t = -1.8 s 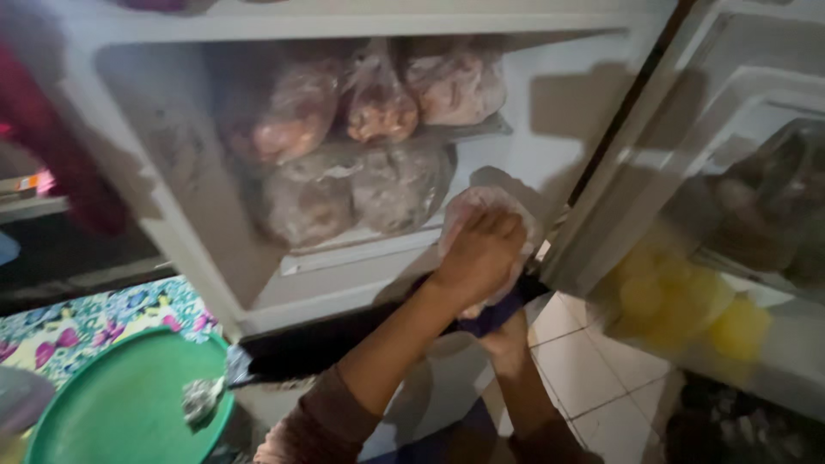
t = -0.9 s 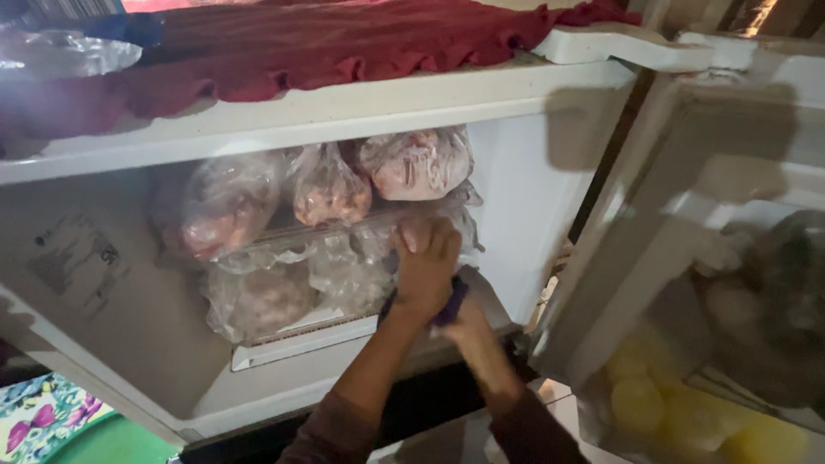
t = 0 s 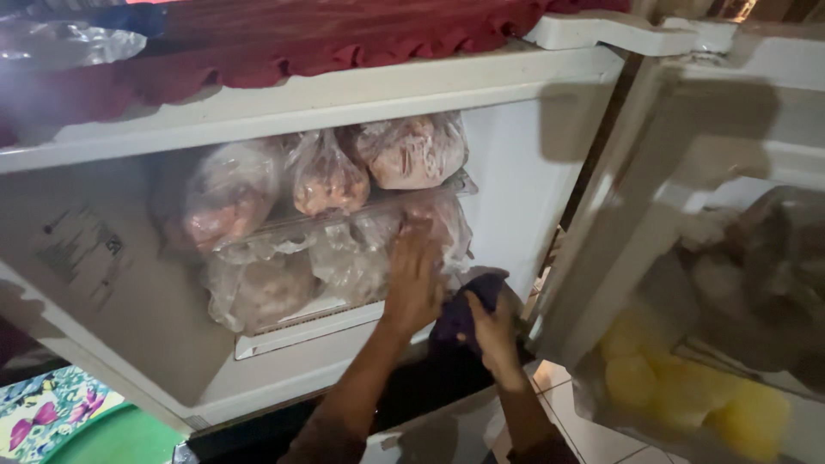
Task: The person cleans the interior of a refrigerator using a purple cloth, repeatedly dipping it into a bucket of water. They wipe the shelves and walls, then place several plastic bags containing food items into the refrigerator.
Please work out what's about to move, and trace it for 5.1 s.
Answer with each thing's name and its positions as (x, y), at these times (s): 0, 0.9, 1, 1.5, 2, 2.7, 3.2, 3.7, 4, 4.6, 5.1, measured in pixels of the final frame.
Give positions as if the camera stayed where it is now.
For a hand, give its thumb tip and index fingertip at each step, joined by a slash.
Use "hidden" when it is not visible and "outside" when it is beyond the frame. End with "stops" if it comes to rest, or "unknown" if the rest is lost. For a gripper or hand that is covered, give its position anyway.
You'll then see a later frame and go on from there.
purple cloth: (464, 313) (469, 332) (470, 347) (463, 300) (450, 290) (448, 295) (450, 297) (444, 299) (452, 296) (308, 420) outside
left hand: (440, 281)/(435, 243) (395, 308)/(400, 277) (410, 309)/(407, 280) (420, 287)/(413, 275) (419, 285)/(411, 273) (423, 294)/(421, 275) (384, 288)/(358, 253) (354, 266)/(347, 249) (358, 312)/(352, 283) outside outside
right hand: (470, 298)/(477, 290) (466, 318)/(473, 307) (462, 329)/(464, 323) (461, 272)/(471, 268) (441, 256)/(446, 256) (441, 260)/(454, 253) (430, 267)/(450, 252) (418, 271)/(466, 239) (431, 278)/(462, 258) (301, 409)/(307, 370) outside

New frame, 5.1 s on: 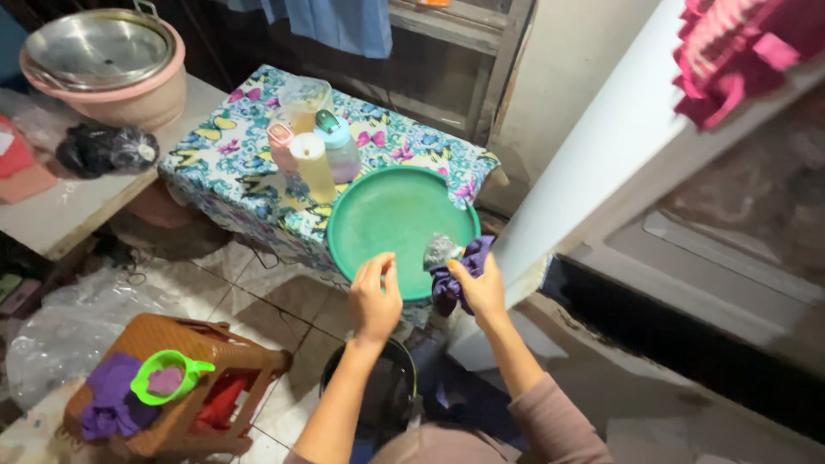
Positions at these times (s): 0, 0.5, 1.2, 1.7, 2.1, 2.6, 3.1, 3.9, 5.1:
purple cloth: (459, 277) (429, 294) (451, 290) (486, 279) (668, 348) outside outside outside outside
small plastic packet of dark food: (441, 251) (452, 263) (412, 266) (506, 297) (621, 337) outside outside outside hidden
left hand: (392, 267)/(391, 255) (380, 270)/(379, 259) (366, 250)/(395, 249) (454, 275)/(482, 282) (621, 296)/(644, 297) outside outside outside outside
right hand: (451, 263)/(463, 251) (425, 267)/(436, 264) (448, 267)/(436, 266) (435, 329)/(429, 301) (691, 304)/(662, 319) outside outside outside outside

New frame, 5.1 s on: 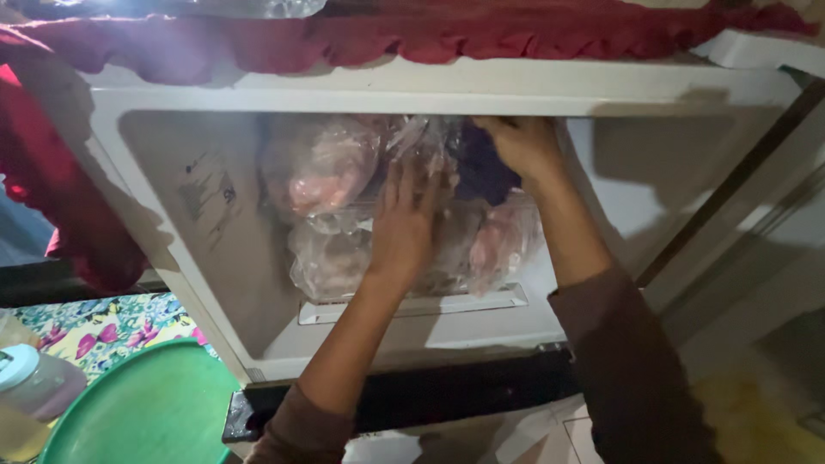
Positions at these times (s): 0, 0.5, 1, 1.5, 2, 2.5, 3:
purple cloth: (482, 168) (475, 176) (468, 183) (449, 240) (353, 201) (377, 196) (462, 203)
large plastic bag of raw chicken: (327, 165) (327, 165) (327, 165) (327, 165) (323, 182) (328, 186) (379, 193)
left hand: (438, 216)/(436, 167) (425, 217)/(430, 167) (417, 225)/(428, 176) (380, 291)/(369, 264) (315, 277)/(308, 251) (282, 272)/(286, 249) (270, 258)/(272, 220)
right hand: (477, 114)/(485, 94) (456, 83)/(458, 75) (456, 125)/(458, 93) (449, 179)/(448, 170) (311, 146)/(343, 135) (368, 146)/(379, 145) (461, 153)/(470, 153)

